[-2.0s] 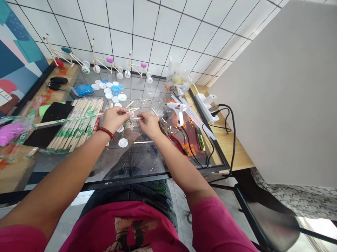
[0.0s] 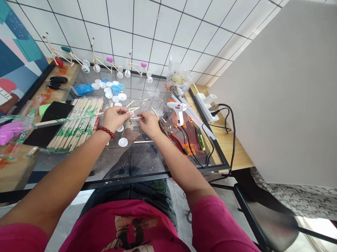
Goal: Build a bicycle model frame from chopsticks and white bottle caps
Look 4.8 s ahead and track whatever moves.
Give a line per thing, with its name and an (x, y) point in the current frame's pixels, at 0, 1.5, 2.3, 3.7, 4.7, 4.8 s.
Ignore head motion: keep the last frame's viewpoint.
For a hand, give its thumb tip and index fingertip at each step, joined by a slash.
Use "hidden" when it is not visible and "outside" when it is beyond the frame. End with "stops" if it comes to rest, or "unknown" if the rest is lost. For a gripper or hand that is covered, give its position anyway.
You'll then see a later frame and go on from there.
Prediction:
long wooden chopstick piece: (144, 141) (144, 141) (144, 141) (144, 141) (145, 135) (147, 126)
right hand: (137, 120)/(135, 117) (137, 120)/(135, 117) (137, 120)/(135, 117) (141, 119)/(137, 112) (146, 135)/(144, 137) (146, 128)/(143, 129)

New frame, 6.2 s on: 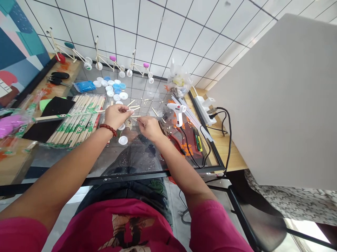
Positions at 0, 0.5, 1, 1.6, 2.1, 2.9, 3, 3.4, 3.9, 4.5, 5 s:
long wooden chopstick piece: (141, 123) (139, 124) (138, 126) (138, 125) (139, 134) stops
right hand: (140, 122)/(136, 124) (138, 124)/(135, 125) (135, 127)/(133, 127) (136, 124)/(133, 126) (138, 120)/(140, 119) (139, 117)/(135, 117) (139, 117)/(135, 117) (139, 117)/(135, 117) (142, 115)/(136, 113) (142, 116)/(139, 117) (146, 118)/(140, 115)

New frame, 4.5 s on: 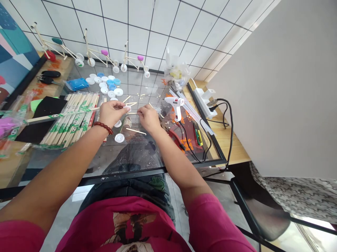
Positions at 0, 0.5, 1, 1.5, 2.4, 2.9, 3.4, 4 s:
right hand: (139, 113)/(135, 113) (143, 114)/(136, 111) (137, 115)/(135, 112) (137, 113)/(134, 114) (137, 113)/(134, 114) (147, 99)/(144, 99) unknown

